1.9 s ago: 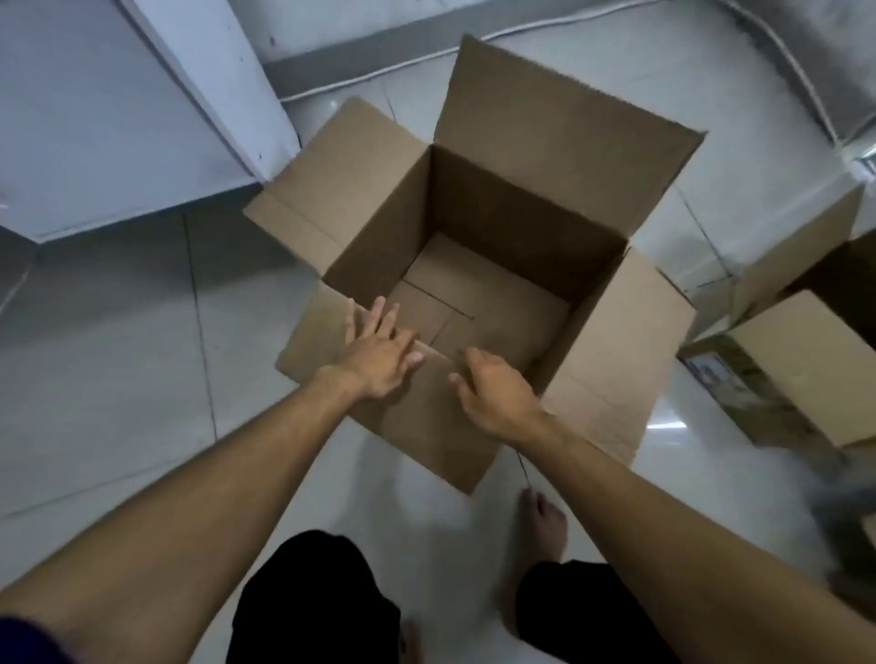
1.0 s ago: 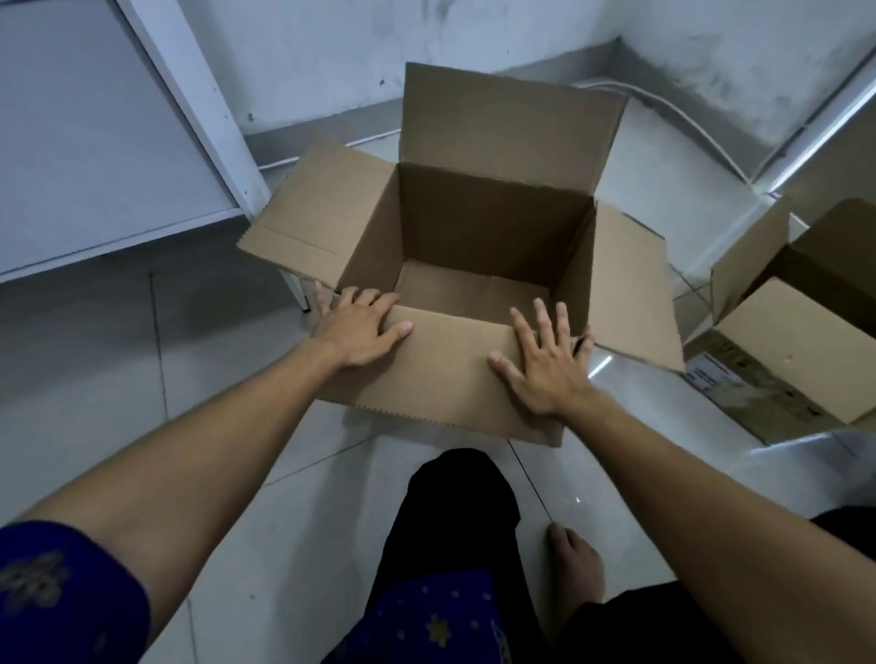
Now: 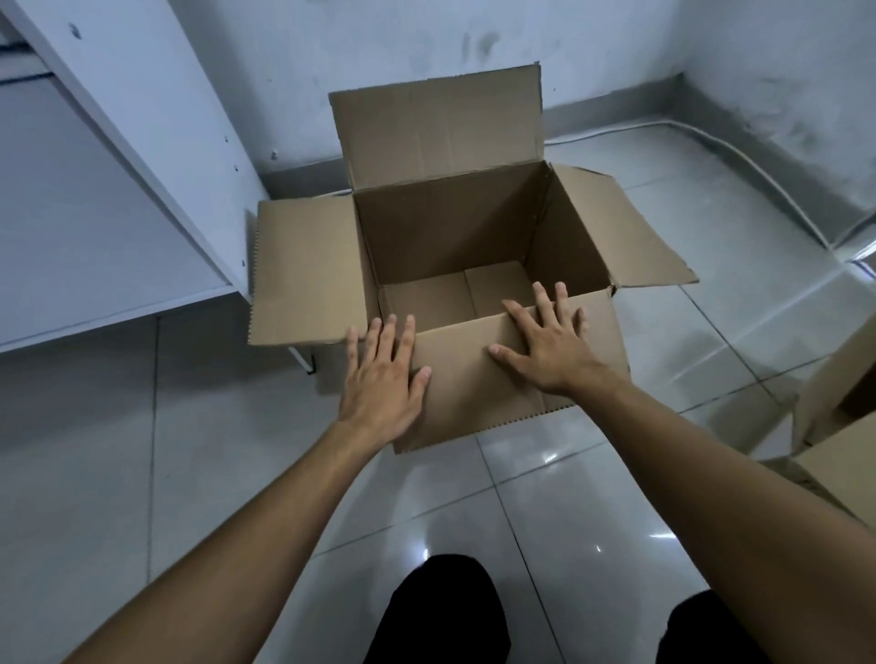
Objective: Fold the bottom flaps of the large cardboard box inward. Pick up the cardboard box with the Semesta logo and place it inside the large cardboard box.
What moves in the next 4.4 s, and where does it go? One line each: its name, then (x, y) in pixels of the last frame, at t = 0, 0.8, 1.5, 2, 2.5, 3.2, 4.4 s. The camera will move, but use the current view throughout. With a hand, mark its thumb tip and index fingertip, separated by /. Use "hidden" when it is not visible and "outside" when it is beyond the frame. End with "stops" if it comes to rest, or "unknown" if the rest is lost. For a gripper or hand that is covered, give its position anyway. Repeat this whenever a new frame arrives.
large plain cardboard box: (468, 267) (458, 314) stops
left hand: (428, 364)/(407, 315) (729, 556)/(697, 502) outside outside outside outside (690, 43)/outside
right hand: (492, 343)/(507, 298) (836, 584)/(837, 543) outside outside outside outside outside

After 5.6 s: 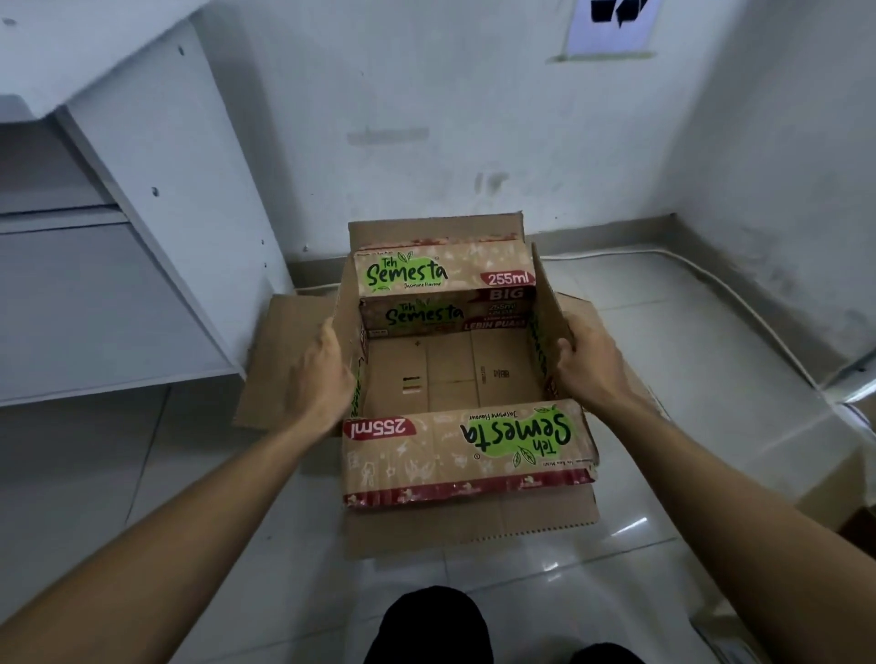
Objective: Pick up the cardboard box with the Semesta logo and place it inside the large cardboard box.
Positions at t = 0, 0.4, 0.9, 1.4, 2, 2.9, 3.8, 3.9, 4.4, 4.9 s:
Semesta logo cardboard box: (449, 363) (443, 370) (442, 377) (431, 374) (438, 379) (444, 375) (429, 385) (428, 386) (424, 390) (437, 349)
left hand: (333, 369)/(326, 317) (340, 392)/(330, 346) (353, 410)/(358, 376) (381, 403)/(357, 377) (384, 406)/(363, 388) (398, 401)/(378, 382) (542, 384)/(522, 368) (546, 383)/(524, 359) (570, 362)/(553, 360) (591, 373)/(554, 368)
right hand: (565, 337)/(560, 311) (553, 370)/(547, 318) (553, 387)/(553, 376) (524, 397)/(547, 371) (463, 403)/(487, 411) (525, 382)/(532, 370) (559, 382)/(576, 357) (561, 382)/(577, 355) (575, 379)/(575, 356) (611, 404)/(620, 373)

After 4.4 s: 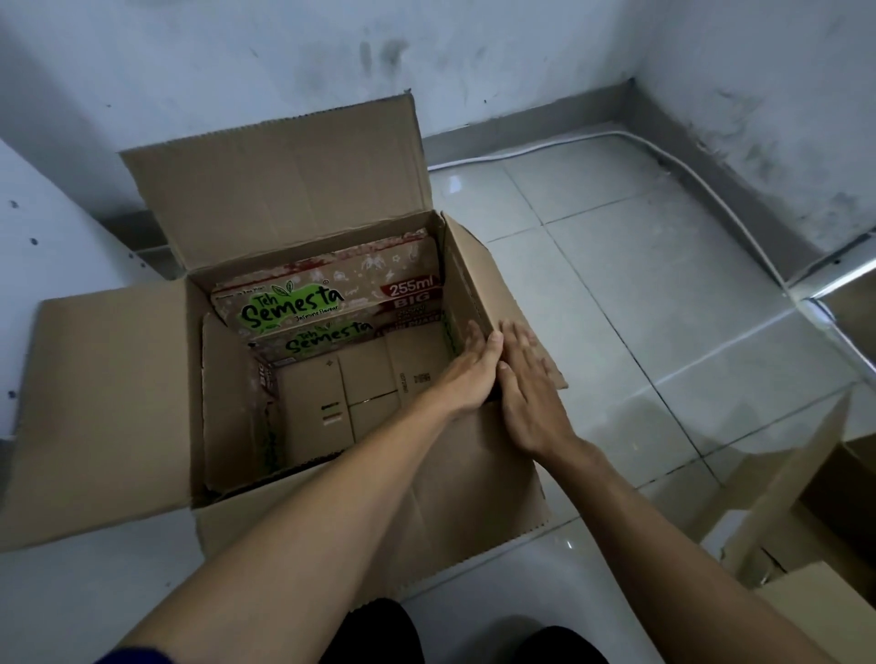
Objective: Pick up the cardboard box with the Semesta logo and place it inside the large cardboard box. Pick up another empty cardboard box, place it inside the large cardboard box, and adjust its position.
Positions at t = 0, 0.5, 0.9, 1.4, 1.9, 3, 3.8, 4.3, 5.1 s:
Semesta logo cardboard box: (335, 367) (348, 310) (348, 310) (348, 310) (348, 310) (348, 310) (348, 310) hidden hidden
small plain cardboard box with white label: (808, 548) (808, 548) (808, 548) (808, 548) (797, 537) (759, 528) outside (364, 309) (199, 312)
left hand: (500, 333)/(481, 323) (522, 371)/(477, 352) (784, 631)/(703, 548) outside outside (765, 495)/(775, 482) outside unknown
right hand: (506, 363)/(507, 323) (551, 414)/(563, 361) outside/(839, 617) outside outside outside outside outside (395, 198)/(397, 219)

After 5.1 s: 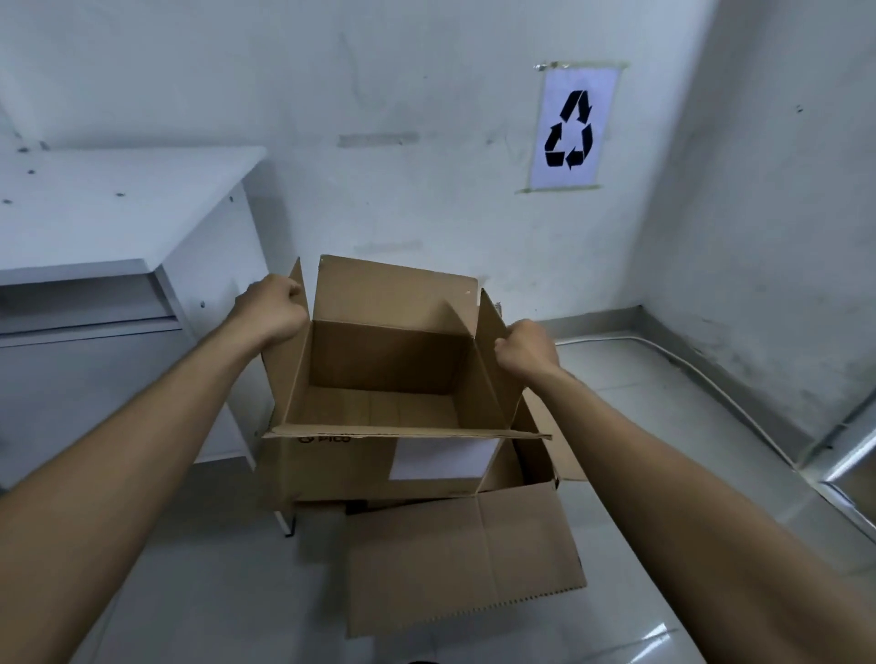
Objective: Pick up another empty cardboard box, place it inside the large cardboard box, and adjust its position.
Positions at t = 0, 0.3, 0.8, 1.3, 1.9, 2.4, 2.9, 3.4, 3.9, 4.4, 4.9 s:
large plain cardboard box: (431, 507) (431, 507) (431, 507) (431, 507) (431, 507) (431, 507) (431, 507) (431, 507) (431, 507) (431, 507) (447, 455)
small plain cardboard box with white label: (394, 390) (404, 394) (429, 403) (441, 392) (446, 419) (434, 436) stops
left hand: (283, 313)/(299, 296) (313, 323)/(321, 291) (361, 332)/(368, 313) (359, 342)/(364, 316) (366, 402)/(370, 366) (362, 437)/(360, 408) (369, 468)/(368, 413) (371, 462)/(365, 417) (378, 475)/(371, 444) (373, 472)/(360, 445) (356, 499)/(306, 475)
right hand: (506, 344)/(505, 353) (506, 361)/(507, 369) (514, 401)/(512, 407) (538, 367)/(536, 372) (528, 384)/(528, 386) (503, 425)/(503, 426) (509, 445)/(511, 404) (507, 452)/(524, 405) (517, 462)/(530, 425) (519, 461)/(532, 430) (544, 475)/(565, 462)

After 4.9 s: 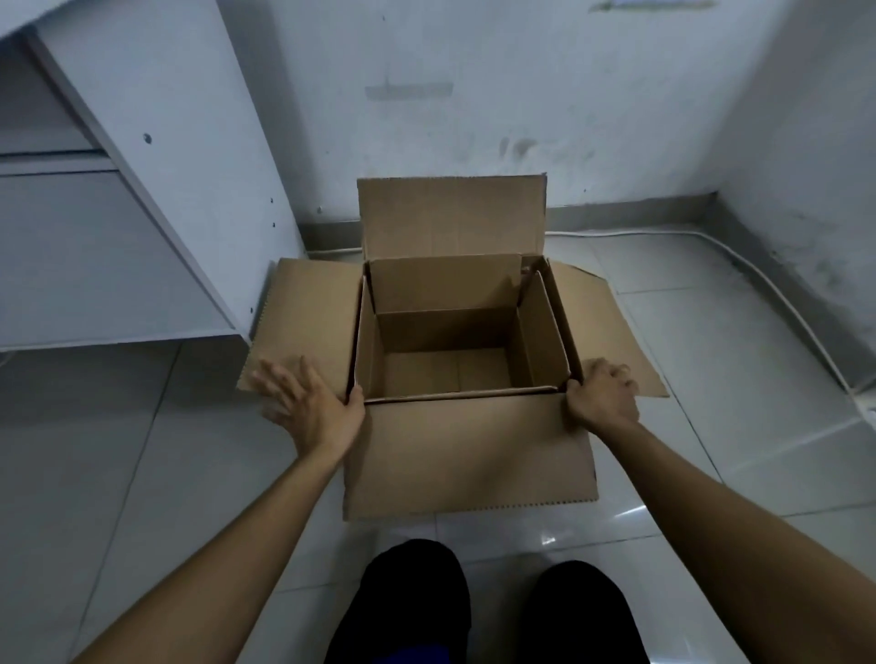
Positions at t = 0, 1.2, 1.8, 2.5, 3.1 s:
large plain cardboard box: (463, 349) (461, 325) (462, 288) (443, 223) (444, 209)
left hand: (357, 390)/(303, 361) (356, 364)/(358, 316) (375, 305)/(366, 294) (379, 245)/(364, 220) (384, 227)/(369, 206)
right hand: (571, 384)/(598, 371) (466, 389)/(480, 356) (464, 345)/(498, 318) (459, 267)/(492, 252) (461, 245)/(493, 224)

